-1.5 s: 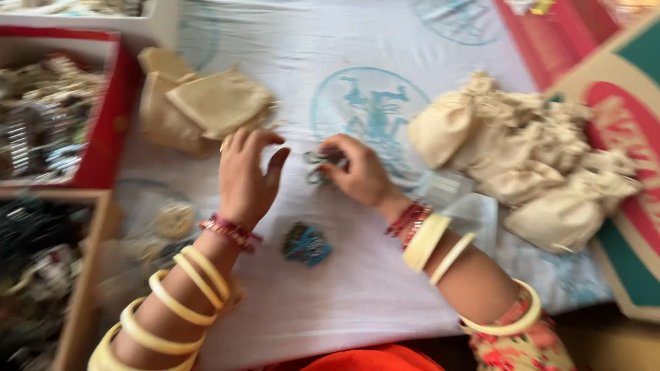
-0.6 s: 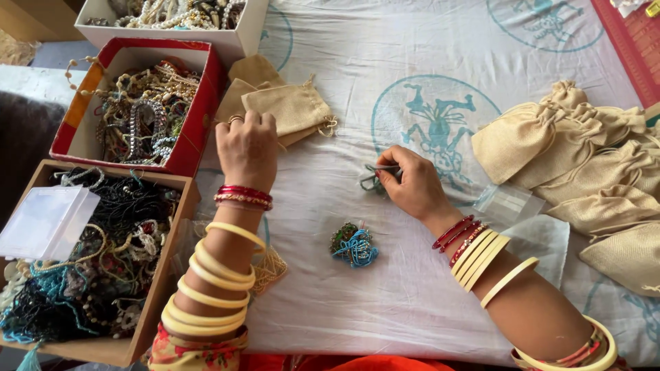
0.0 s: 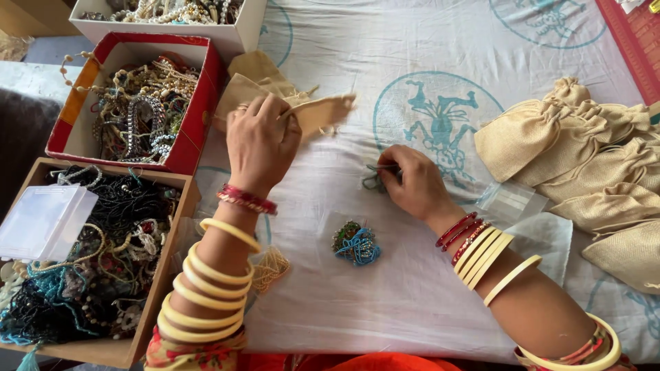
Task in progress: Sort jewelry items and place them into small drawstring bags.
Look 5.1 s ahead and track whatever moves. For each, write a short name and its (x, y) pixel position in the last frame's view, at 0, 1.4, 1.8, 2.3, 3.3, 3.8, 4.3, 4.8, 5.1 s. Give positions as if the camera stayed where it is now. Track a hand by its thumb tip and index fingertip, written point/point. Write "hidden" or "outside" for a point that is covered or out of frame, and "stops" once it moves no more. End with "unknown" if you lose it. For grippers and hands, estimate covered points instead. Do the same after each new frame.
green bead packet: (375, 178) (363, 160) (374, 170) (381, 166) hidden hidden hidden hidden hidden
larger beige drawstring pouch: (313, 114) (313, 148) (325, 154) (337, 131) (353, 152) (395, 180) (366, 177) (370, 176) (385, 182)
left hand: (290, 117)/(283, 114) (356, 167)/(349, 165) (356, 166)/(352, 165) (372, 179)/(364, 170) (377, 176)/(371, 175) (381, 182)/(383, 161) (328, 143)/(343, 141) (323, 139)/(333, 145) (362, 170)/(359, 135)
right hand: (383, 171)/(385, 163) (376, 162)/(372, 148) (384, 170)/(378, 160) (375, 169)/(369, 151) (383, 177)/(393, 125) (417, 162)/(414, 141) (405, 162)/(399, 159) (418, 146)/(407, 151) (412, 163)/(404, 163)

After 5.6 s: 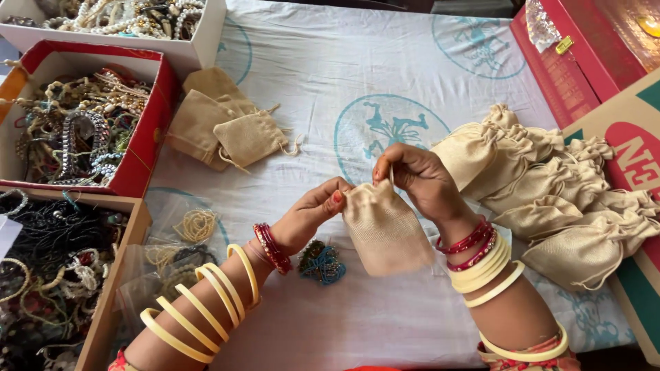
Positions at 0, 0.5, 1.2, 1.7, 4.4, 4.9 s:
larger beige drawstring pouch: (385, 229) (369, 192) (367, 198) (454, 178) (442, 177) (442, 177)
left hand: (341, 196)/(352, 199) (334, 176)/(324, 184) (339, 188)/(346, 194) (314, 168)/(305, 168) unknown
right hand: (387, 171)/(382, 174) (409, 138)/(401, 143) (367, 192)/(356, 164) (451, 155)/(459, 133) unknown

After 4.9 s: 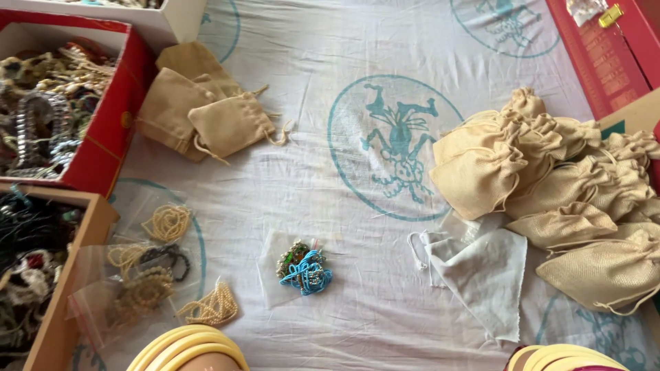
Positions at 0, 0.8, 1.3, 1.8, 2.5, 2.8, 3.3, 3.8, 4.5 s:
small beige drawstring pouch: (230, 125) (230, 125) (266, 112) (323, 132) (337, 170) (344, 168) (351, 164) (334, 156) (263, 119)
blue and green bead bunch: (303, 268) (303, 268) (324, 200) (335, 210) stops
gold bead strand packet: (210, 305) (210, 305) (210, 305) (210, 305) (210, 305) (210, 305) (210, 305) (210, 305) (184, 321)

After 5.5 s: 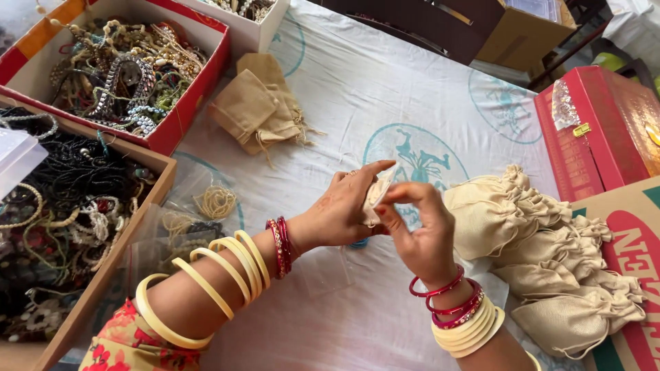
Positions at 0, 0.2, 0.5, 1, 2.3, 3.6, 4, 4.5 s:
small beige drawstring pouch: (373, 200) (365, 194) (367, 203) (357, 203) (365, 187) (332, 179) (362, 214) (358, 202)
gold bead strand packet: (378, 190) (371, 184) (369, 195) (366, 194) hidden hidden hidden hidden
left hand: (386, 230)/(392, 160) (387, 225)/(383, 150) (376, 228)/(389, 159) (378, 226)/(391, 166) (380, 206)/(382, 160) (291, 132)/(301, 143) (352, 181)/(359, 139) (370, 197)/(371, 178)
right hand: (381, 206)/(394, 193) (368, 222)/(382, 197) (368, 219)/(381, 183) (372, 218)/(386, 180) (383, 203)/(388, 164) (382, 187)/(388, 190) (411, 181)/(398, 188) (417, 173)/(410, 169)

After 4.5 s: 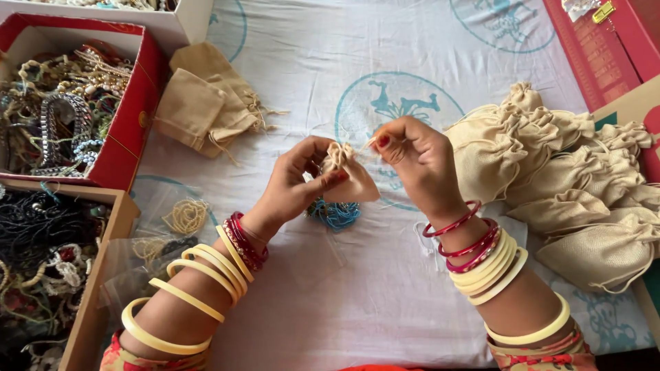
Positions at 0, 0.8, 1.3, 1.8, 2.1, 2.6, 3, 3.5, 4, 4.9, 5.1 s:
small beige drawstring pouch: (350, 175) (423, 145) (415, 139) stops
small beige drawstring pouch: (189, 105) (189, 105) (189, 105) (189, 105) (189, 105) (189, 105) (189, 105) (189, 105) (197, 82) (293, 156) (292, 163)
coiled cream bead packet: (187, 216) (187, 216) (187, 216) (201, 213) (209, 211) (222, 207) (301, 158) (309, 173) (302, 170) hidden hidden
left hand: (343, 176)/(341, 154) (335, 173)/(326, 144) (333, 192)/(330, 174) (215, 160)/(202, 131) (177, 226)/(162, 208) (218, 209)/(214, 198) (289, 160)/(295, 151) (256, 149)/(250, 138) (206, 123)/(199, 118) (310, 179)/(303, 176) (309, 183)/(304, 179)
right hand: (379, 142)/(373, 137) (428, 124)/(448, 97) (618, 240)/(615, 226) (292, 235)/(272, 205) (288, 242)/(264, 213) (291, 233)/(270, 200) (323, 170)/(316, 164) (321, 168)/(320, 159) (321, 163)/(328, 135) (316, 187)/(303, 150) (319, 181)/(307, 158)

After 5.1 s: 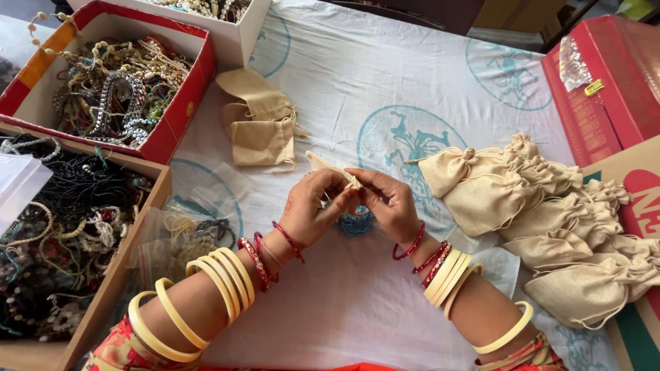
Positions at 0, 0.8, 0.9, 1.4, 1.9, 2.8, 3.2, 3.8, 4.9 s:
small beige drawstring pouch: (334, 172) (358, 191) (353, 184) (350, 183) (352, 200) (336, 198) (336, 203) stops
coiled cream bead packet: hidden hidden hidden (395, 153) (384, 162) (362, 182) (352, 199) hidden hidden
left hand: (350, 192)/(345, 188) (349, 198)/(359, 165) (346, 199)/(350, 155) (346, 209)/(348, 151) (357, 213)/(361, 158) (363, 208)/(366, 189) (363, 213)/(360, 187) (360, 216)/(355, 157) (296, 139)/(302, 158)
right hand: (358, 192)/(350, 169) (374, 182)/(367, 167) (375, 171)/(373, 153) (396, 161)/(407, 152) (360, 205)/(360, 196) (370, 189)/(376, 173) (349, 222)/(355, 199) (337, 230)/(349, 210) (373, 245)/(390, 247)

